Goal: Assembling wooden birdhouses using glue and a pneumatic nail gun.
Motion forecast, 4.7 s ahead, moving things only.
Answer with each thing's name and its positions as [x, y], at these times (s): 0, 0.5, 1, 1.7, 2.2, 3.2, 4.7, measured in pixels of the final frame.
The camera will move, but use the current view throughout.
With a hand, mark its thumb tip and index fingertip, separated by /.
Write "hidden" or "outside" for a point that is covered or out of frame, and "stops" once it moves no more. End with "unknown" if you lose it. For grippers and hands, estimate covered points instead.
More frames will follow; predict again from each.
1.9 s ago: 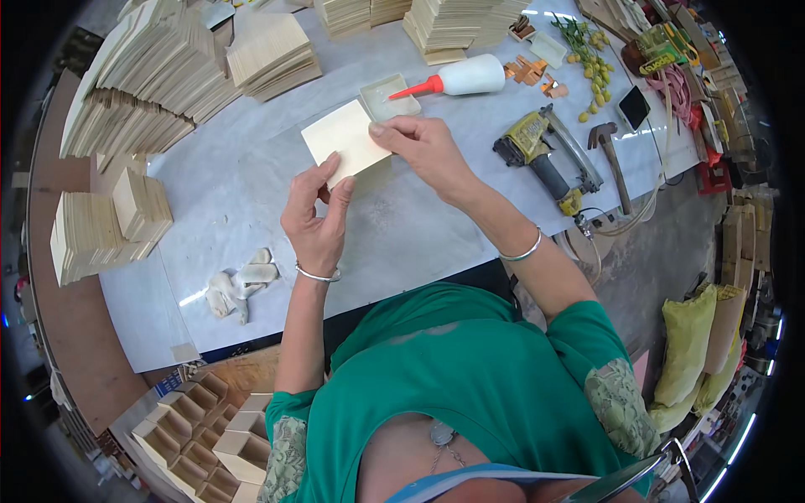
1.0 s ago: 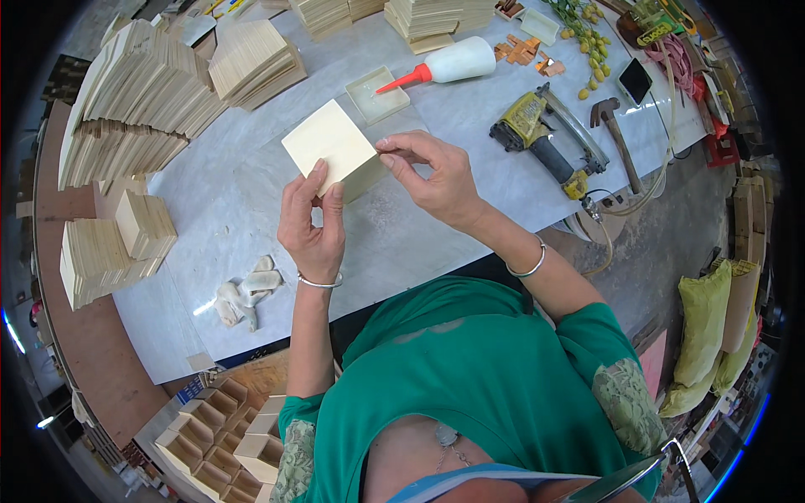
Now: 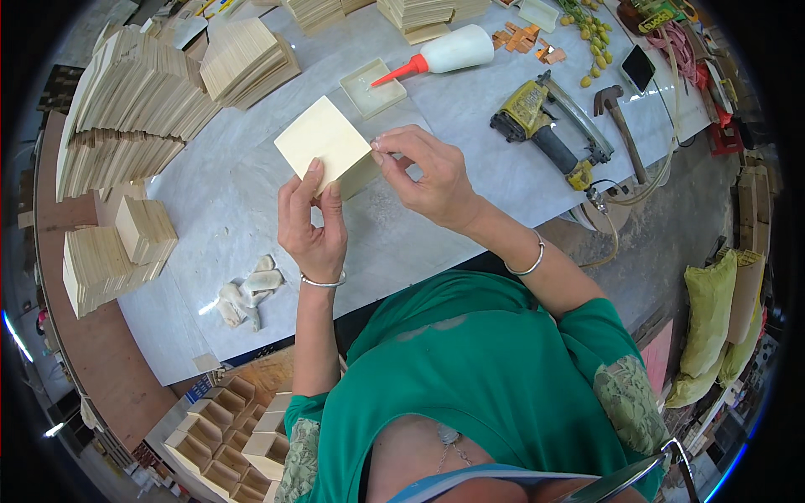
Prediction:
yellow pneumatic nail gun: [543, 123] [543, 123] [543, 123] [540, 118] [456, 130] [427, 137] [400, 186]
left hand: [333, 183]/[318, 164] [333, 183]/[318, 162] [332, 181]/[319, 160] [340, 175]/[325, 156] [342, 174]/[328, 155] [347, 175]/[332, 155] [301, 158]/[312, 147]
right hand: [381, 155]/[383, 147] [382, 159]/[384, 149] [403, 150]/[400, 136] [554, 151]/[565, 109] [471, 187]/[487, 172] [438, 194]/[465, 187] [433, 235]/[452, 221]

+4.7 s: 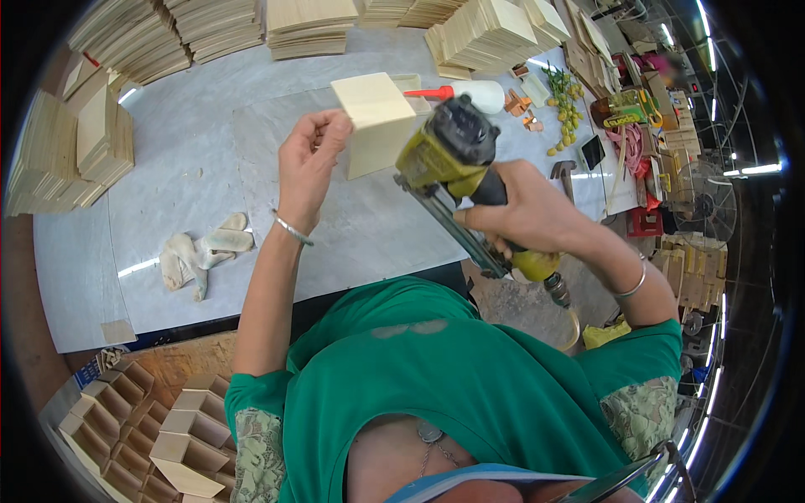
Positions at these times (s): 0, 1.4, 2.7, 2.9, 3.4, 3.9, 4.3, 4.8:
L-shaped wooden birdhouse assembly: [375, 123] [372, 129] [369, 128] [371, 129] [370, 129] [356, 135] [349, 157] [355, 175]
yellow pneumatic nail gun: [462, 174] [491, 158] [469, 171] [467, 171] [462, 168] [525, 178] [506, 174] [502, 171]
left hand: [344, 123]/[348, 120] [372, 170]/[362, 155] [367, 135]/[358, 142] [368, 135]/[359, 141] [367, 136]/[359, 145] [315, 143]/[321, 145] [308, 166]/[316, 148] [326, 167]/[335, 160]
right hand: [475, 218]/[480, 215] [484, 200]/[482, 195] [472, 224]/[469, 217] [472, 225]/[470, 217] [474, 223]/[479, 213] [514, 202]/[520, 188] [503, 197]/[519, 165] [487, 195]/[509, 162]

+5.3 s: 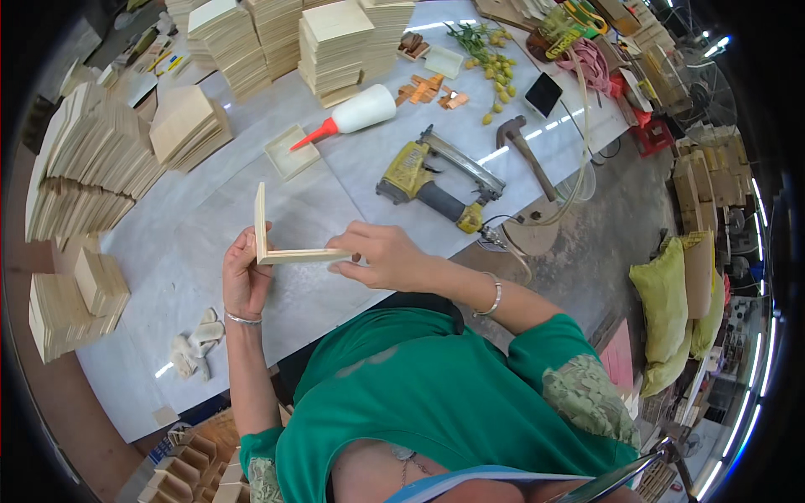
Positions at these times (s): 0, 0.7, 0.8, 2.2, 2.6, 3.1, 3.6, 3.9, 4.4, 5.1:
L-shaped wooden birdhouse assembly: [277, 246] [290, 233] [289, 235] [298, 238] [302, 239] [303, 239] [294, 233] [291, 233] [292, 235] [282, 230]
claw hammer: [522, 148] [525, 146] [522, 143] [195, 266] [193, 268] [195, 271] [347, 148] [489, 146] [456, 138] [456, 138]
left hand: [260, 238]/[266, 221] [297, 243]/[277, 244] [296, 243]/[276, 244] [307, 241]/[278, 239] [305, 240]/[280, 239] [308, 240]/[281, 238] [307, 242]/[277, 240] [302, 258]/[265, 244] [301, 254]/[294, 242] [284, 254]/[280, 244]
right hand: [341, 266]/[337, 242] [527, 167]/[530, 142] [529, 165]/[532, 140] [299, 225]/[280, 194] [295, 233]/[277, 205] [294, 233]/[278, 209] [438, 136]/[440, 112] [515, 152]/[521, 134] [483, 126]/[487, 109] [378, 140]/[386, 105]

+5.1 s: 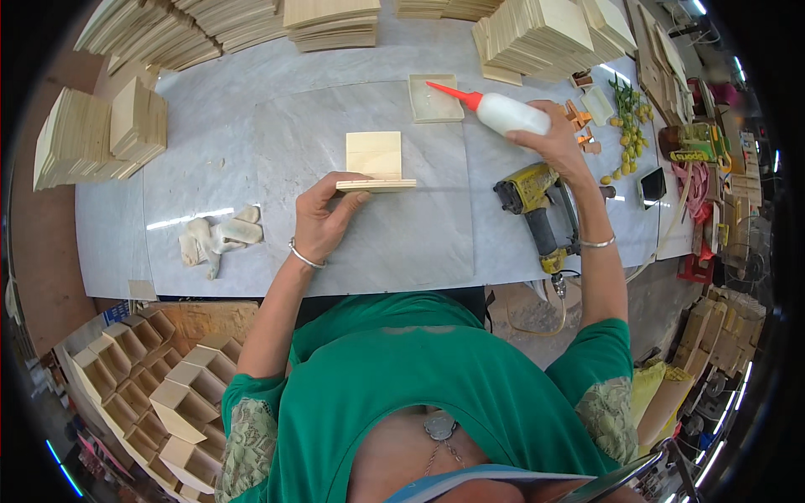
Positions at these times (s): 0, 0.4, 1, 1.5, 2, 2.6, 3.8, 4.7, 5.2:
L-shaped wooden birdhouse assembly: [375, 169] [381, 163] [383, 163] [383, 164] [381, 162] [377, 163] [375, 162] [378, 190] [385, 195]
square plywood panel: hidden hidden hidden hidden hidden hidden [583, 12] [363, 125] [378, 143]
white glue bottle with red nozzle: [506, 114] [520, 139] [466, 141] [466, 143] [518, 154] [561, 154] [518, 110] stops
left hand: [364, 194]/[364, 181] [370, 190]/[367, 177] [374, 191]/[369, 179] [374, 191]/[369, 178] [372, 190]/[368, 179] [367, 191]/[364, 181] [354, 202]/[341, 171] [326, 147]/[314, 130] [367, 195]/[351, 160]
right hand: [511, 136]/[528, 107] [561, 134]/[568, 86] [508, 138]/[529, 68] [503, 148]/[534, 66] [547, 162]/[578, 88] [591, 154]/[600, 106] [568, 29]/[603, 23] [417, 147]/[414, 147] [423, 172]/[424, 166]

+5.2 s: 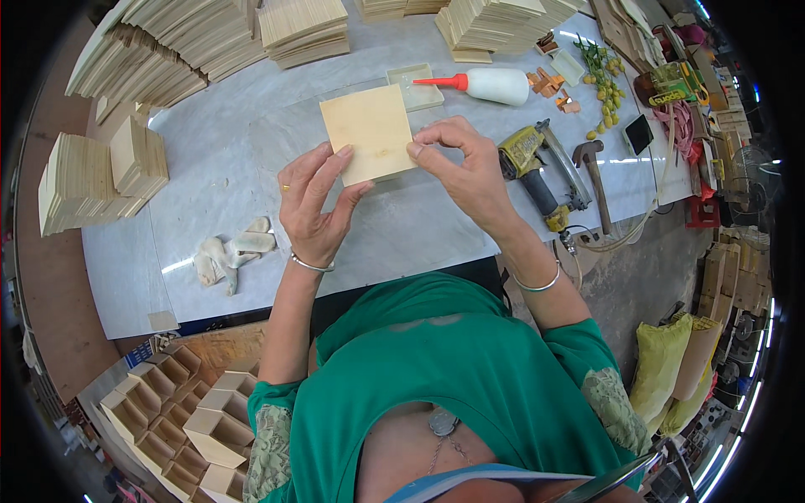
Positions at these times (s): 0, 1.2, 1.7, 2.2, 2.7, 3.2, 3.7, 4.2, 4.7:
L-shaped wooden birdhouse assembly: [384, 179] [386, 167] [385, 166] [387, 165] [381, 167] [388, 164] stops
yellow pneumatic nail gun: [538, 167] [538, 167] [538, 167] [538, 167] [538, 167] [538, 167] [533, 159] [519, 145] [490, 143]
left hand: [367, 184]/[347, 152] [363, 166]/[352, 145] [360, 166]/[351, 144] [357, 166]/[348, 143] [356, 164]/[349, 143] [358, 163]/[351, 142] [364, 162]/[354, 140] [368, 160]/[359, 139] [370, 160]/[361, 139]
right hand: [414, 152]/[414, 147] [418, 159]/[422, 152] [420, 158]/[420, 150] [420, 161]/[421, 146] [399, 159]/[414, 145] [421, 149]/[420, 141] [531, 198]/[552, 159] [522, 196]/[527, 188] [495, 193]/[505, 193]

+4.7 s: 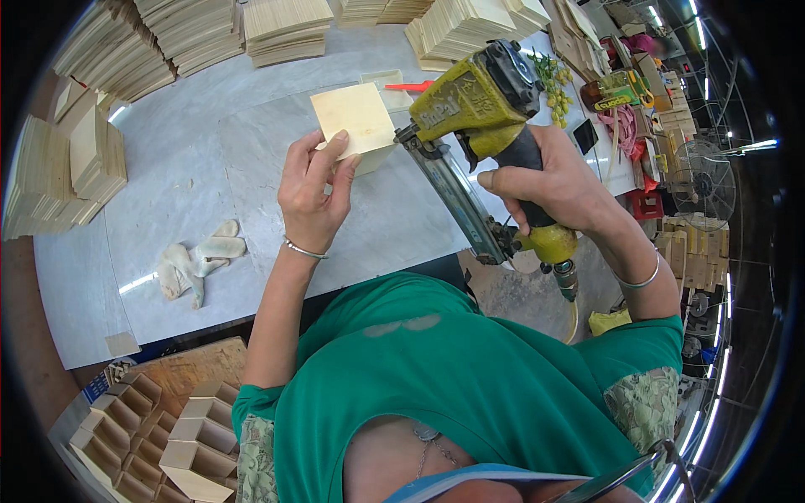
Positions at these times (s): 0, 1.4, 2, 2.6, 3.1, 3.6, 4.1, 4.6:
L-shaped wooden birdhouse assembly: [372, 160] [358, 166] [358, 166] [343, 171] [343, 171] [345, 163] stops
yellow pneumatic nail gun: [484, 136] [441, 140] [437, 141] [408, 145] [405, 147] [492, 149] [533, 195] [540, 199]
left hand: [350, 158]/[345, 135] [338, 161]/[337, 142] [340, 161]/[338, 144] [316, 182]/[339, 141] [315, 185]/[340, 143] [308, 185]/[318, 135] [487, 240]/[462, 194] [489, 230]/[463, 187]
right hand: [489, 180]/[493, 182] [463, 195]/[468, 191] [464, 202]/[469, 198] [446, 206]/[448, 199] [436, 208]/[435, 193] [498, 204]/[499, 194] [519, 206]/[514, 211] [524, 205]/[520, 218]

